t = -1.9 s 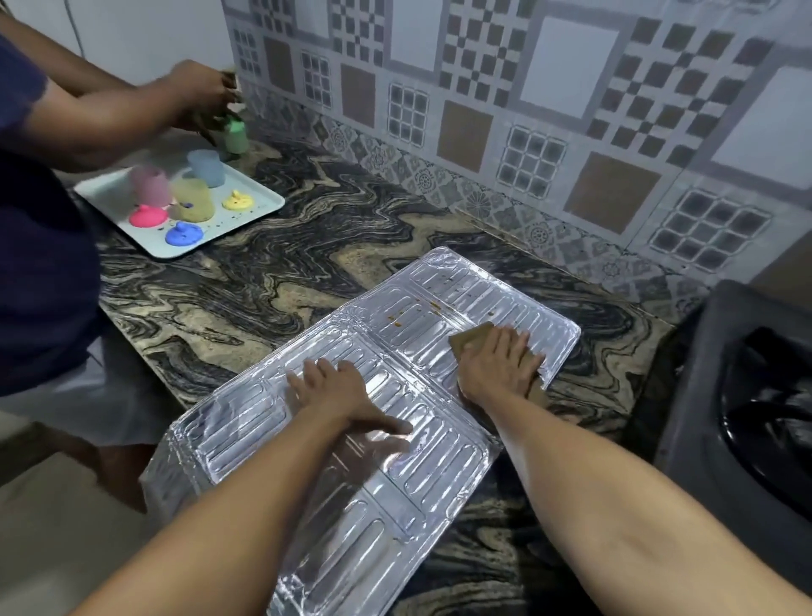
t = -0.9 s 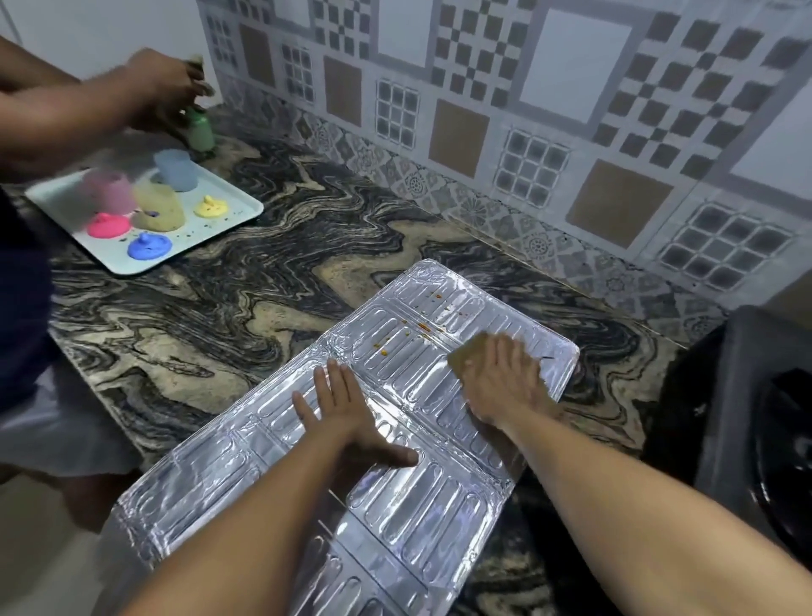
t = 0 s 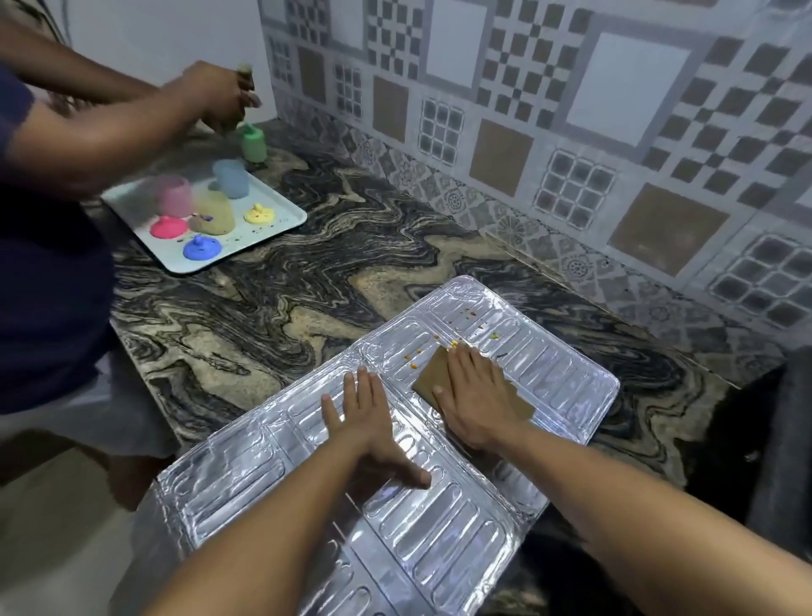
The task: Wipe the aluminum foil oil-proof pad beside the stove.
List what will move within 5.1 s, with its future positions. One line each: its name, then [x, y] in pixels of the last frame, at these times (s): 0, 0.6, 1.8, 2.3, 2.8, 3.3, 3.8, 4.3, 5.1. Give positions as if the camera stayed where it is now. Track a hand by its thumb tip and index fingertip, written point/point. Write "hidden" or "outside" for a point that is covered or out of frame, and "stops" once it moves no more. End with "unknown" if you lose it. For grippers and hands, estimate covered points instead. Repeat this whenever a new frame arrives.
brown cloth: [467, 385] [422, 378] [497, 329] [500, 328] [562, 372] [539, 388] [524, 406] [452, 339] [536, 414]
left hand: [433, 483]/[370, 372] [397, 473]/[326, 364] [395, 477]/[328, 363] [439, 409]/[393, 337] [439, 411]/[393, 337] [441, 410]/[392, 337] [424, 415]/[392, 337] stops
right hand: [440, 381]/[454, 347] [392, 389]/[386, 348] [465, 316]/[484, 298] [474, 318]/[476, 295] [543, 367]/[557, 344] [587, 374]/[590, 351] [512, 392]/[539, 370] [430, 329]/[445, 305] [505, 398]/[556, 384]

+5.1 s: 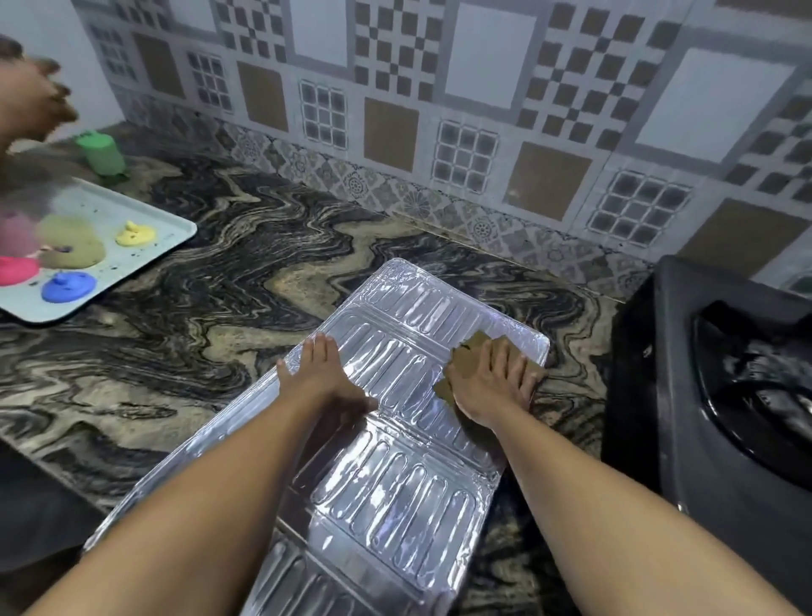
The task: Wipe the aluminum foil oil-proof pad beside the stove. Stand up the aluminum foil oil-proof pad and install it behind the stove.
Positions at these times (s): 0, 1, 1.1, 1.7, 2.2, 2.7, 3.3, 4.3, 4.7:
aluminum foil splash guard: [355, 451] [355, 451] [355, 451] [355, 451] [355, 451] [355, 451] [322, 452] [301, 470] [281, 457]
brown cloth: [480, 368] [381, 368] [366, 360] [418, 477] [414, 518] outside outside outside outside
left hand: [378, 402]/[327, 333] [336, 460]/[274, 363] [335, 460]/[273, 363] [337, 446]/[275, 366] [312, 570]/[267, 446] [325, 561]/[260, 454] [216, 532]/[186, 487] [69, 551]/[36, 520] [65, 526]/outside
right hand: [450, 361]/[490, 337] [357, 366]/[350, 352] [342, 367]/[340, 343] [400, 499]/[399, 440] [394, 539]/[394, 474] outside outside/[490, 615] [406, 607]/[410, 587] [348, 388]/[330, 293]

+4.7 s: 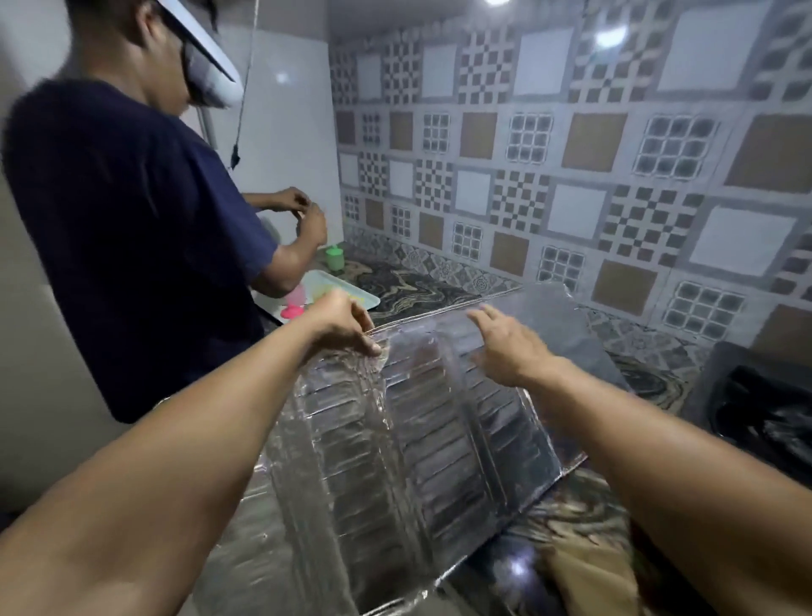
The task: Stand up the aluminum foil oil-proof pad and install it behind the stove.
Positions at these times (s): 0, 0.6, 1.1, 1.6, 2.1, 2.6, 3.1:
aluminum foil splash guard: [412, 438] [445, 384] [550, 325] [697, 292] [760, 299] [792, 310] [799, 320]
left hand: [385, 355]/[370, 337] [439, 300]/[419, 292] [448, 296]/[456, 303] [539, 293]/[554, 296] [680, 264]/[668, 271] [717, 273]/[705, 271] [732, 273]/[717, 276]
right hand: [472, 351]/[469, 311] [566, 266]/[547, 271] [704, 225]/[675, 234] outside outside outside outside

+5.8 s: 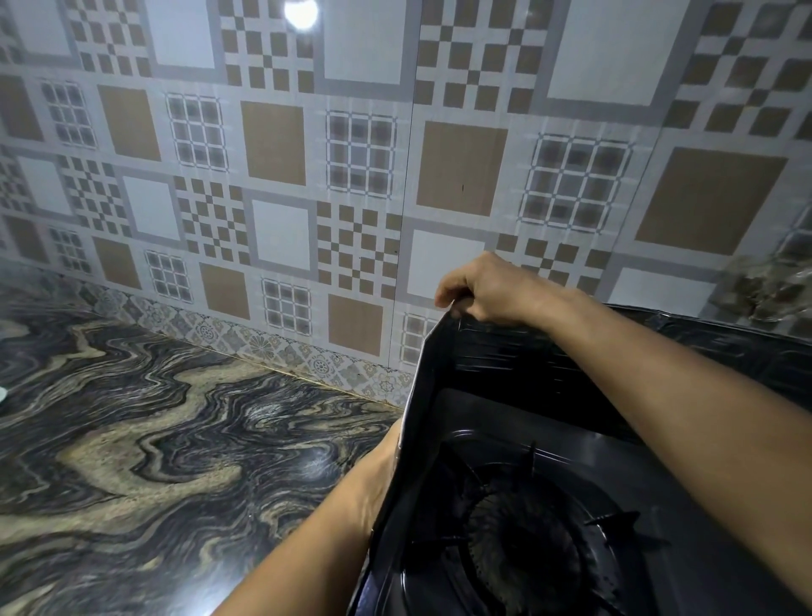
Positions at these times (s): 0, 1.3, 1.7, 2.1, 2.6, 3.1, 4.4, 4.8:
aluminum foil splash guard: [520, 362] [520, 367] [526, 368] [522, 368] [539, 353] [536, 354] [545, 358] [541, 359]
right hand: [468, 307]/[442, 304] [447, 353]/[423, 361] [447, 350]/[423, 358] [437, 349]/[414, 349] [575, 307]/[563, 285] [655, 329]/[645, 328] [787, 364]/[750, 338] outside

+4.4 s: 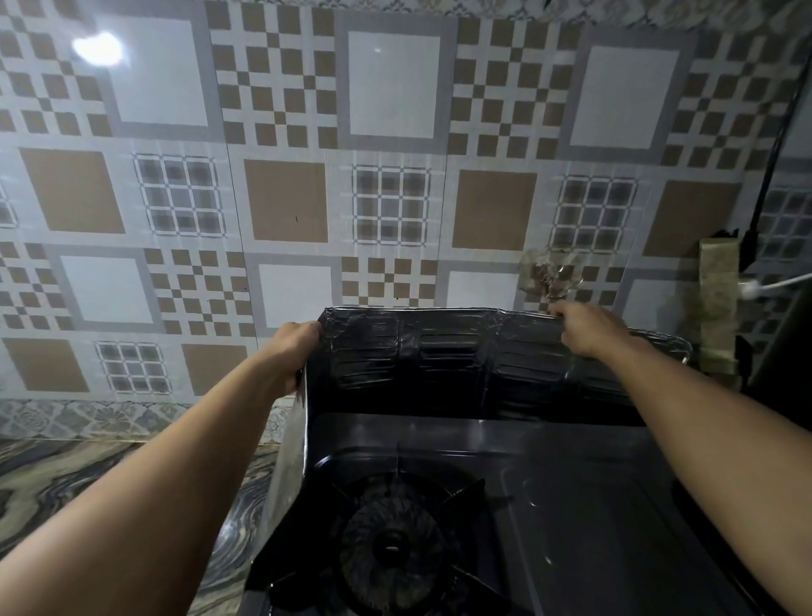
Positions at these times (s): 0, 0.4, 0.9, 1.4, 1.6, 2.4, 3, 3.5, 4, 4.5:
aluminum foil splash guard: [412, 362] [409, 363] [407, 363] [407, 360] [402, 360] [404, 360] [410, 362] [405, 364] [405, 364] [396, 369]
left hand: [325, 339]/[335, 347] [312, 337]/[321, 342] [311, 336]/[307, 354] [322, 332]/[322, 350] [313, 336]/[316, 353] [319, 328]/[318, 346] [231, 330]/[300, 391] [185, 411]/[246, 471] [204, 500]/[267, 567] [264, 526]/[246, 588]
right hand: [573, 328]/[550, 312] [613, 331]/[600, 325] [610, 338]/[605, 326] [529, 324]/[519, 300] [491, 316]/[482, 307] [503, 325]/[493, 309] [456, 367]/[455, 338] [403, 445]/[402, 412] [331, 506]/[334, 476] [330, 465]/[328, 466]

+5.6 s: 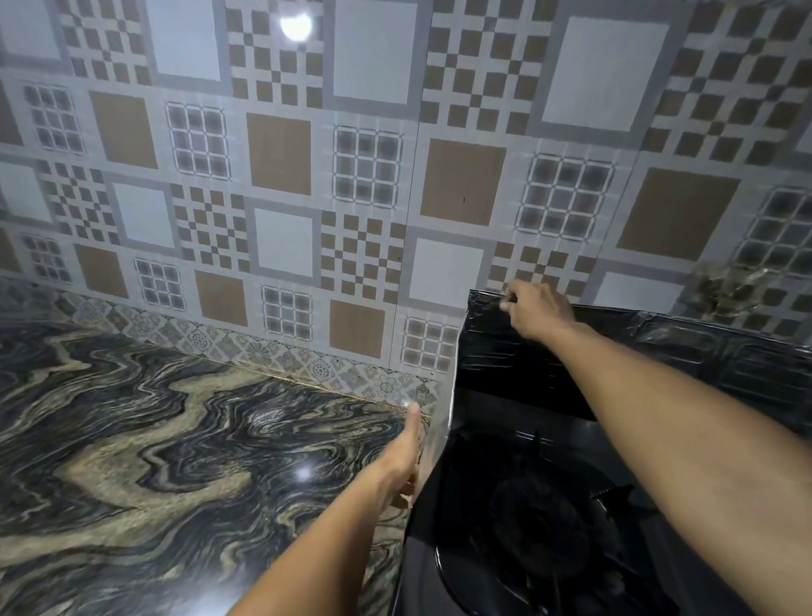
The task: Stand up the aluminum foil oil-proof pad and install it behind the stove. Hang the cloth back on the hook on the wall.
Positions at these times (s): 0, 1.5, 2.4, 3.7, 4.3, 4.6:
left hand: [417, 401]/[439, 430] [381, 375]/[412, 430] outside outside outside outside
right hand: [503, 303]/[506, 304] [522, 316]/[522, 277] [479, 534]/[474, 502] outside outside outside

